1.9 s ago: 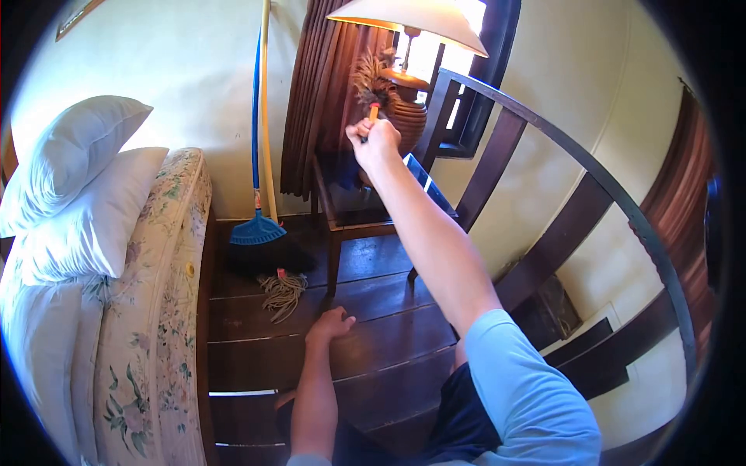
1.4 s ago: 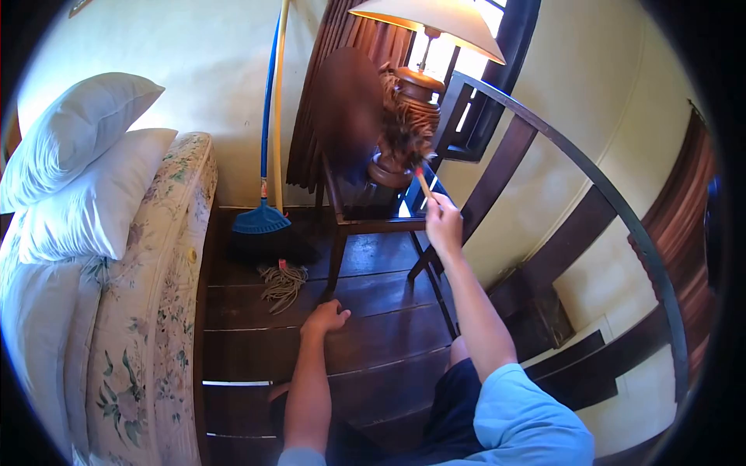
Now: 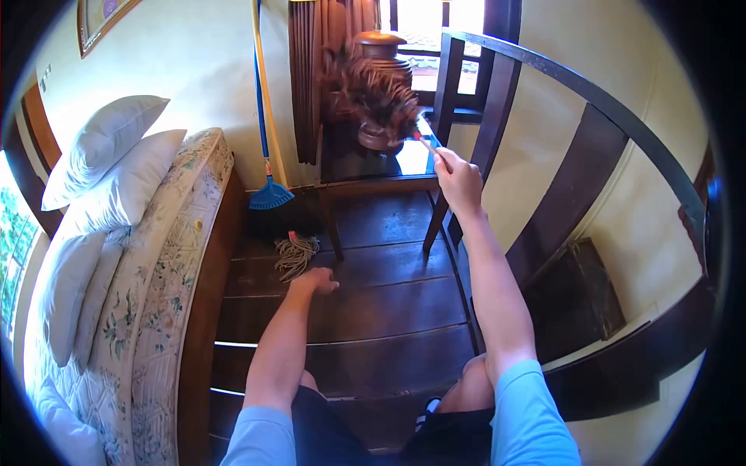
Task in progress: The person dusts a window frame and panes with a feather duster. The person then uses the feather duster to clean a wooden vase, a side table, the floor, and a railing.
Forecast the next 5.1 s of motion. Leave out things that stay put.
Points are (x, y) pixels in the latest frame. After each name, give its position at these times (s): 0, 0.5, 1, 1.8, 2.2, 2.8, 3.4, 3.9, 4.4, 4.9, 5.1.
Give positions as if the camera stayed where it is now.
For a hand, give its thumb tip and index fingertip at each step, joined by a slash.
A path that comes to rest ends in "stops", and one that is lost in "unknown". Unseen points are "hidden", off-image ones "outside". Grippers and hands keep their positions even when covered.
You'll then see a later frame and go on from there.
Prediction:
brown feather duster: (388, 100) (402, 140) (407, 100) (430, 125) (437, 120) (446, 123) (425, 140) (434, 81) (429, 99) (411, 160) (360, 148)
left hand: (337, 289)/(330, 281) (338, 291)/(331, 285) (340, 290)/(332, 283) (337, 290)/(329, 285) (333, 291)/(325, 286) (333, 291)/(325, 285) (361, 282)/(354, 275) (351, 280)/(342, 275) (357, 274)/(350, 268) (360, 267)/(352, 258) (362, 264)/(353, 258)
right hand: (439, 157)/(438, 149) (457, 172)/(458, 168) (471, 164)/(473, 161) (498, 169)/(501, 169) (499, 170)/(503, 172) (473, 156)/(475, 165) (450, 168)/(453, 173) (466, 111)/(467, 114) (457, 128)/(457, 134) (462, 216)/(463, 218) (412, 198)/(411, 206)

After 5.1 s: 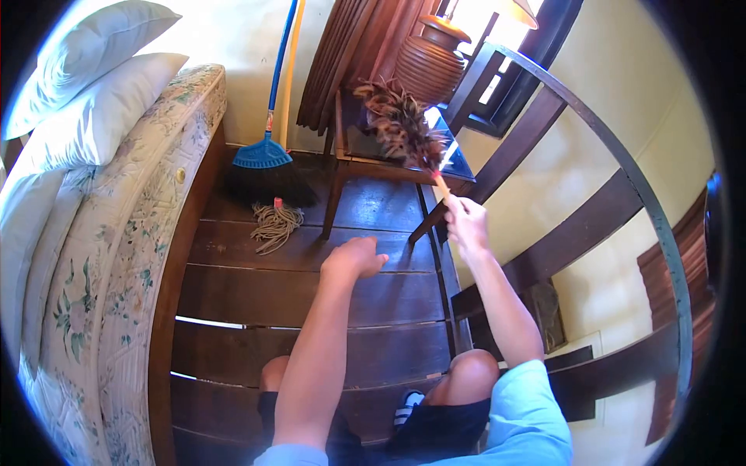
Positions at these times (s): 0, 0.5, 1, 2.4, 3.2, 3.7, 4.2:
brown feather duster: (408, 133) (373, 87) (374, 61) (454, 152) (456, 158) (466, 160) (468, 142)
left hand: (385, 257)/(369, 247) (369, 259)/(356, 240) (372, 265)/(366, 250) (394, 279)/(379, 264) (390, 281)/(376, 269) (399, 277)/(384, 265) (401, 274)/(386, 264)
right hand: (450, 199)/(446, 207) (352, 105)/(340, 110) (349, 89)/(336, 94) (467, 202)/(465, 202) (482, 215)/(483, 204) (486, 222)/(487, 200) (484, 199)/(484, 183)

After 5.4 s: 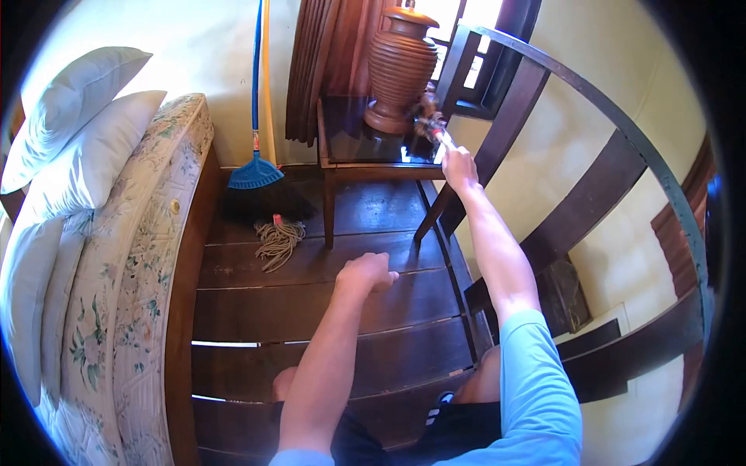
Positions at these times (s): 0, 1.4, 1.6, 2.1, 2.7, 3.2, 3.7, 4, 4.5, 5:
brown feather duster: (430, 120) (450, 140) (457, 141) (450, 174) (438, 166) (433, 169) (389, 172) (392, 167) (359, 158) (375, 147)
left hand: (395, 276)/(380, 266) (398, 281)/(384, 272) (404, 281)/(391, 271) (409, 291)/(395, 281) (410, 294)/(394, 283) (402, 296)/(387, 286) (387, 304)/(374, 292) stops
right hand: (447, 155)/(445, 140) (469, 190)/(474, 179) (480, 199)/(482, 183) (494, 244)/(494, 223) (483, 235)/(486, 228) (482, 238)/(483, 229) (461, 241)/(460, 228) (451, 243)/(450, 229) (423, 220)/(425, 213) (415, 211)/(418, 204)

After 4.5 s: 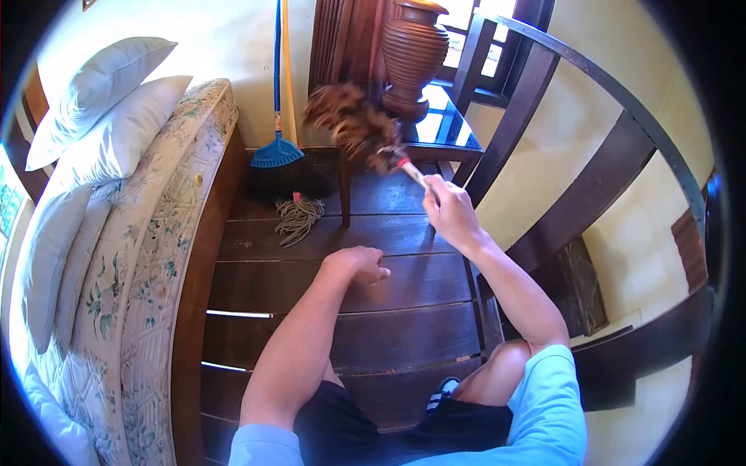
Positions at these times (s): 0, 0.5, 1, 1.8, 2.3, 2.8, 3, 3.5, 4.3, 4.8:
brown feather duster: (367, 133) (385, 124) (345, 126) (334, 110) (344, 94) (364, 86) (338, 87) (363, 85) (344, 90) (344, 97)
left hand: (388, 274)/(377, 264) (392, 273)/(382, 261) (394, 273)/(386, 261) (390, 273)/(382, 260) (387, 269)/(381, 257) (380, 270)/(375, 259) (375, 269)/(369, 257) (370, 269)/(366, 255) (367, 271)/(361, 258) (377, 272)/(371, 258)
right hand: (427, 193)/(430, 185) (423, 186)/(425, 179) (394, 181)/(394, 173) (374, 150)/(373, 143) (368, 135)/(370, 129) (361, 115)/(368, 109) (347, 110)/(352, 110) (342, 110)/(350, 108) (353, 113)/(351, 119) (378, 131)/(378, 130)

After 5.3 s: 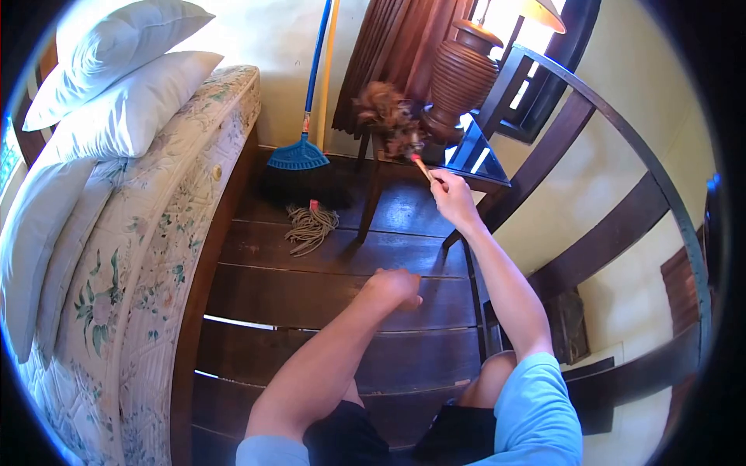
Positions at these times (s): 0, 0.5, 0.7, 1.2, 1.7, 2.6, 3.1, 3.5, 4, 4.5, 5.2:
brown feather duster: (395, 126) (405, 138) (418, 156) (384, 189) (449, 175) (460, 196) (425, 214) (493, 195) (524, 196) (522, 198) (444, 231)
left hand: (418, 300)/(409, 286) (429, 305)/(419, 290) (430, 304)/(420, 290) (432, 306)/(423, 292) (443, 310)/(431, 295) (444, 308)/(432, 295) (440, 307)/(427, 291) (441, 307)/(428, 290) (439, 307)/(427, 291) (439, 307)/(426, 291) (431, 306)/(417, 290)
right hand: (436, 181)/(432, 172) (461, 211)/(459, 197) (458, 226)/(455, 211) (456, 247)/(454, 229) (496, 251)/(497, 229) (510, 277)/(510, 257) (481, 283)/(479, 277) (525, 263)/(523, 255) (536, 261)/(538, 254) (537, 270)/(535, 263) (482, 301)/(484, 284)

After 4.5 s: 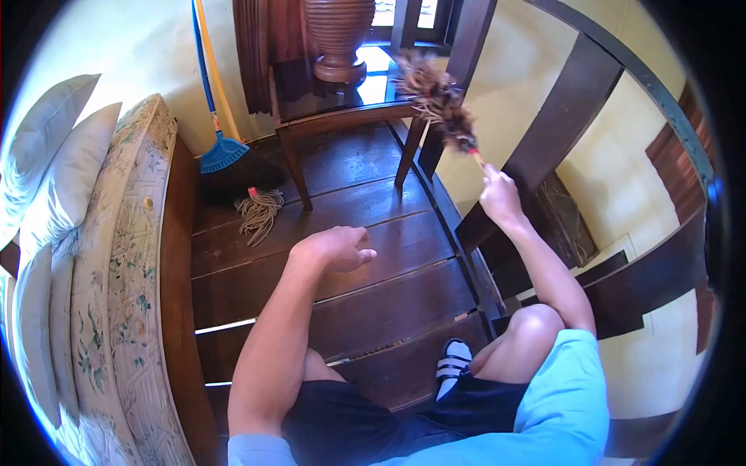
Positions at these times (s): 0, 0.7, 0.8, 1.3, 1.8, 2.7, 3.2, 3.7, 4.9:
brown feather duster: (444, 108) (365, 171) (387, 161) (456, 159) (432, 190) (453, 160) (422, 213) (446, 171) (421, 159)
right hand: (489, 180)/(486, 173) (434, 230)/(430, 212) (455, 230)/(453, 212) (480, 226)/(481, 219) (459, 229)/(458, 235) (470, 240)/(473, 229) (460, 254)/(461, 245) (465, 243)/(467, 230) (449, 210)/(450, 205)

